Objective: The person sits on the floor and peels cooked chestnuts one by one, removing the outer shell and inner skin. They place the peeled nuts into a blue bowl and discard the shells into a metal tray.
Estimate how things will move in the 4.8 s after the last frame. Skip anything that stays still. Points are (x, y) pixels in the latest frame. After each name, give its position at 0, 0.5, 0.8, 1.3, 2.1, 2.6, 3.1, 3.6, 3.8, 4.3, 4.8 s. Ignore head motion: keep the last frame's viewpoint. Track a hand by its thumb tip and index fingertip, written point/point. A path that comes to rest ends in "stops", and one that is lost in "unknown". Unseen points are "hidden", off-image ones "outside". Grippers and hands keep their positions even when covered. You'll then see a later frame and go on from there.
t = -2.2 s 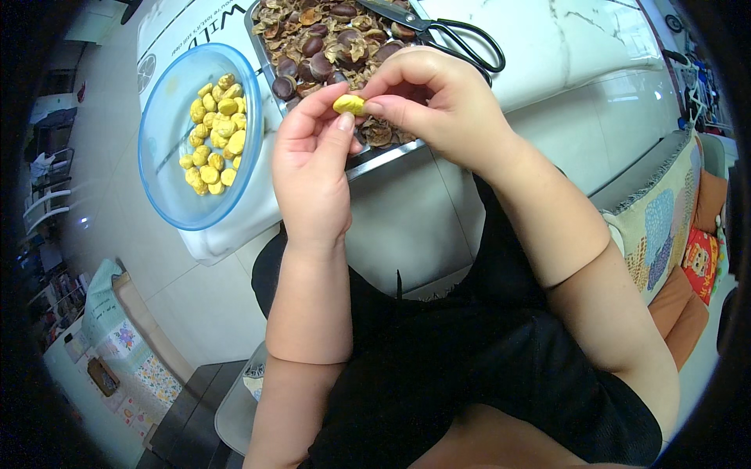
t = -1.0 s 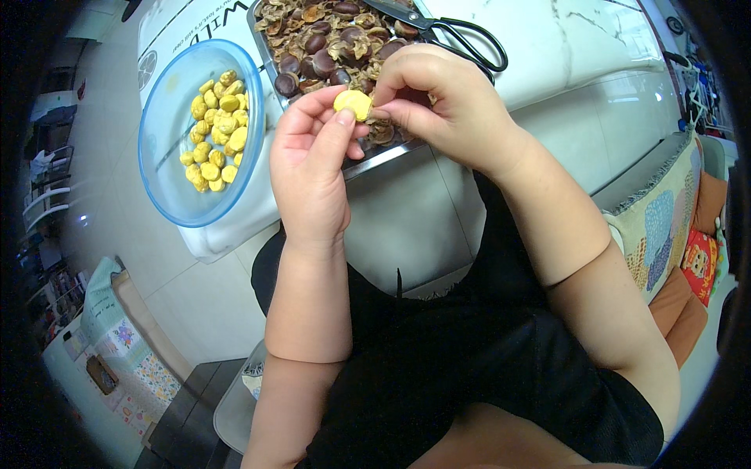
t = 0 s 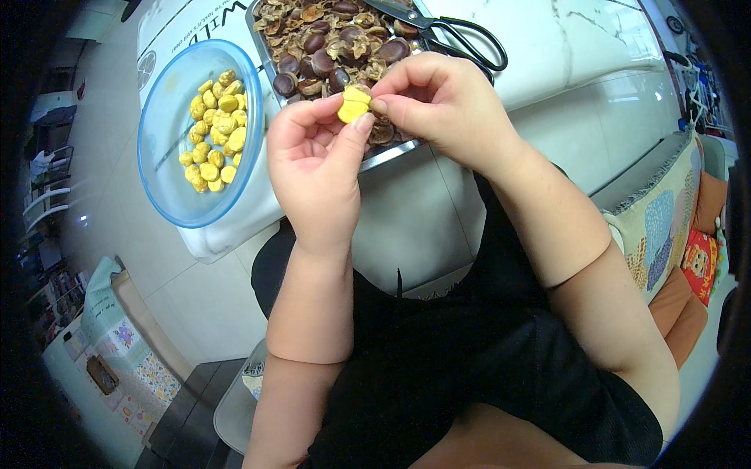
left hand: (364, 120)/(338, 98) (364, 121)/(338, 99) (369, 120)/(344, 100) (345, 105)/(345, 92) (355, 106)/(342, 94) (371, 118)/(348, 102) (371, 119)/(350, 100) (353, 112)/(346, 89) (345, 105)/(345, 92) (334, 104)/(342, 104) (336, 104)/(345, 112)
right hand: (379, 104)/(378, 100) (378, 104)/(378, 104) (380, 104)/(380, 105) (386, 98)/(385, 97) (383, 94)/(384, 89) (383, 104)/(392, 95) (388, 102)/(394, 95) (401, 79)/(396, 74) (392, 83)/(387, 76) (387, 110)/(386, 99) (387, 111)/(385, 101)

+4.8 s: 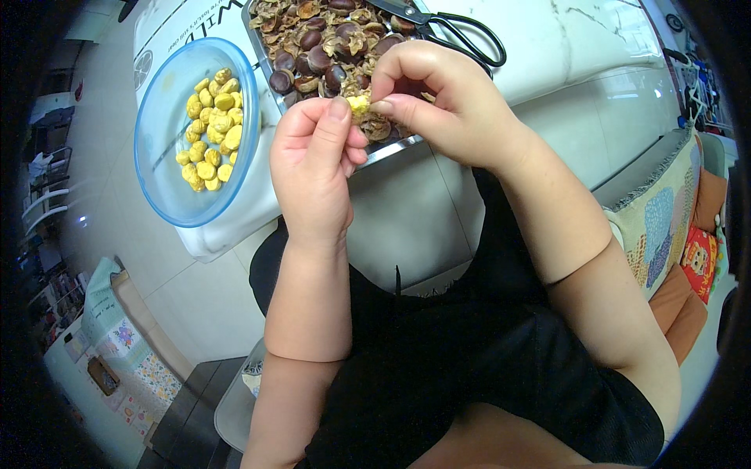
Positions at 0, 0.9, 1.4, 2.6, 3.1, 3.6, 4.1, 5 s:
left hand: (333, 101)/(343, 108) (340, 101)/(356, 100) (355, 109)/(355, 102) (345, 104)/(353, 106) (352, 103)/(354, 106) (370, 108)/(366, 113) stops
right hand: (385, 107)/(383, 97) (383, 90)/(379, 80) (380, 95)/(379, 88) (379, 95)/(374, 86) (386, 98)/(389, 90) (387, 105)/(396, 99) (393, 98)/(401, 90) (389, 106)/(392, 94)

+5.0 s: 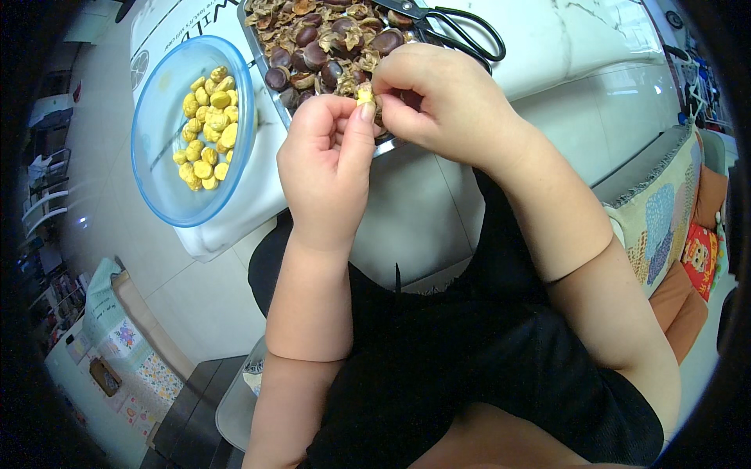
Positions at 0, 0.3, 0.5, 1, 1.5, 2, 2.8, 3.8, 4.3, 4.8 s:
left hand: (367, 108)/(365, 107) (365, 106)/(363, 106) (364, 106)/(359, 107) (333, 95)/(347, 99) (335, 95)/(348, 96) (341, 99)/(346, 99) (340, 98)/(355, 97) (345, 98)/(353, 100) (350, 102)/(351, 100) (354, 102)/(356, 107)
right hand: (386, 102)/(389, 90) (391, 97)/(391, 85) (386, 93)/(392, 84) (392, 72)/(390, 70) (378, 93)/(379, 80) (382, 93)/(391, 86) (378, 90)/(376, 81) (377, 94)/(381, 87) stops

